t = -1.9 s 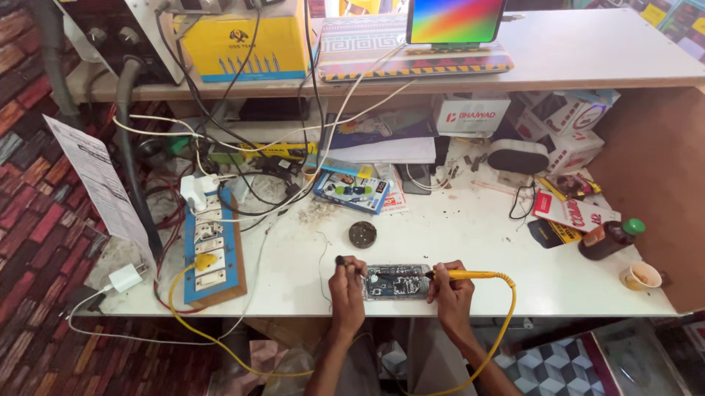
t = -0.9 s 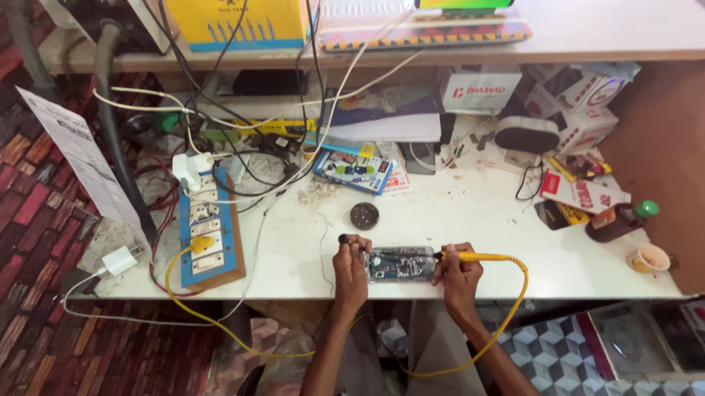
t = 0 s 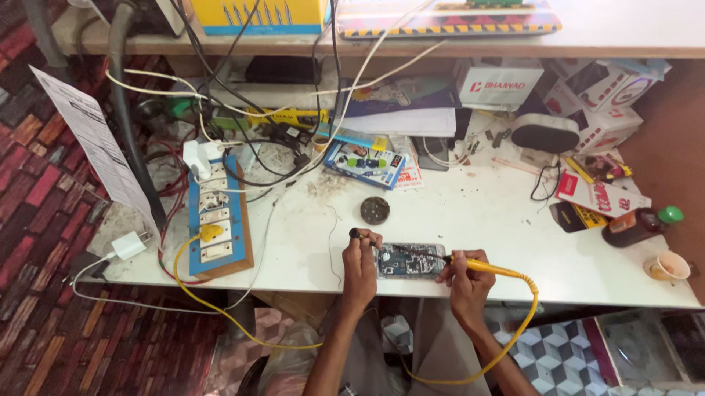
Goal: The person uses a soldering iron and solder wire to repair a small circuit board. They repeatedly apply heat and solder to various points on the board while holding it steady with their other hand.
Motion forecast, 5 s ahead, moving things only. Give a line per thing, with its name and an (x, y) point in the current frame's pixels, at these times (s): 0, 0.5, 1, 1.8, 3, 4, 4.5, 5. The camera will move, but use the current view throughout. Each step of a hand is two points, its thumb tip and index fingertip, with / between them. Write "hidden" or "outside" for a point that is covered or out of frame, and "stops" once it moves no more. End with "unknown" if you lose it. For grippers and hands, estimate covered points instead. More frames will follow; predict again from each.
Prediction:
yellow soldering iron: (471, 264) (474, 263) (487, 252) (483, 244) (486, 250) stops
black and green precision screwdriver: (363, 238) (376, 239) (370, 234) (368, 234) (371, 226) (382, 235) (349, 235) (336, 232)
left hand: (366, 236)/(373, 239) (367, 236)/(374, 239) (369, 236)/(376, 241) (368, 240)/(375, 243) (353, 232)/(364, 233) (346, 270)/(367, 256) (310, 256)/(321, 243) (321, 256)/(313, 233)
right hand: (460, 252)/(455, 257) (460, 249)/(456, 255) (482, 240)/(473, 248) (482, 238)/(474, 236) (481, 241)/(476, 250) stops

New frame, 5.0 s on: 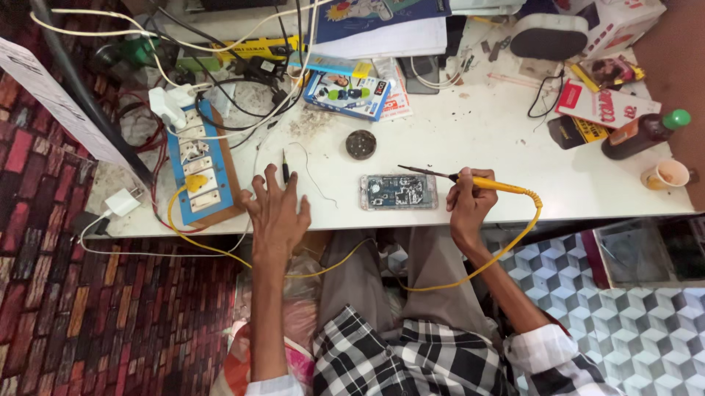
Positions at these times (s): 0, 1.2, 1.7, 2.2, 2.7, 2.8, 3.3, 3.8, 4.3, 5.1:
yellow soldering iron: (476, 180) (478, 182) (488, 180) (486, 188) (484, 179) (495, 182) (486, 183) stops
thin solder wire: (308, 174) (364, 179) hidden hidden hidden hidden (350, 209) (339, 173) (313, 204) (312, 192)
left hand: (304, 199)/(294, 175) (353, 188)/(355, 190) (355, 205)/(358, 207) (336, 263)/(340, 258) (354, 330)/(352, 320) (353, 333)/(349, 323) (345, 223)/(340, 219) (347, 190)/(355, 184) (356, 192)/(366, 176) (300, 168)/(301, 172)
right hand: (466, 170)/(466, 179) (470, 172)/(468, 179) (485, 168)/(475, 175) (483, 174)/(476, 181) (476, 164)/(473, 174) (492, 172)/(487, 180) (479, 171)/(477, 182) (479, 171)/(476, 180) stops

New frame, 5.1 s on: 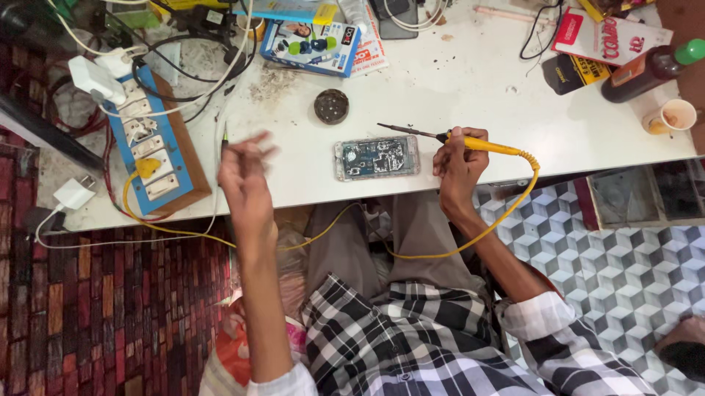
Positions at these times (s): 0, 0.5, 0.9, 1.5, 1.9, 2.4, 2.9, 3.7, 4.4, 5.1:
yellow soldering iron: (467, 142) (466, 140) (465, 140) (459, 138) (450, 135) (447, 138) (445, 141) (447, 141) (462, 149) (463, 148)
left hand: (255, 142)/(258, 146) (320, 157)/(330, 138) (333, 160)/(337, 145) (332, 158)/(334, 143) (335, 159)/(337, 144) (332, 161)/(335, 146) (335, 158)/(335, 148) (335, 158)/(334, 150) (336, 170)/(338, 158) (333, 169)/(336, 154)
right hand: (459, 129)/(457, 136) (460, 127)/(458, 135) (460, 128)/(457, 132) (460, 126)/(453, 137) (449, 125)/(443, 135) (443, 129)/(438, 137) (440, 132)/(436, 140) (440, 131)/(438, 140) (462, 139)/(452, 147) (467, 134)/(454, 144)

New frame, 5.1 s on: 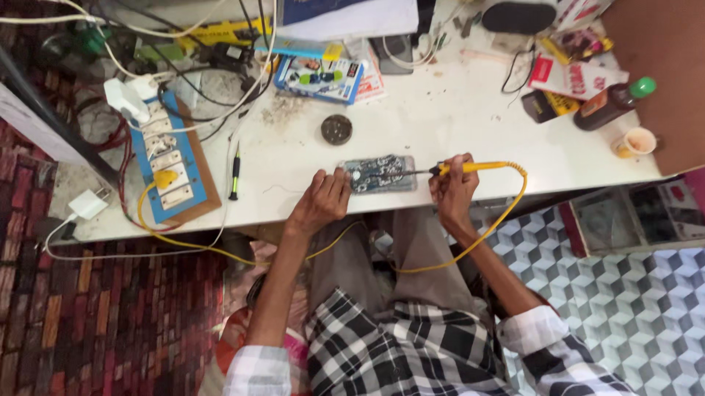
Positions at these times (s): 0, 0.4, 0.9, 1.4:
right hand: (462, 155)/(450, 165) (449, 158)/(442, 166) stops

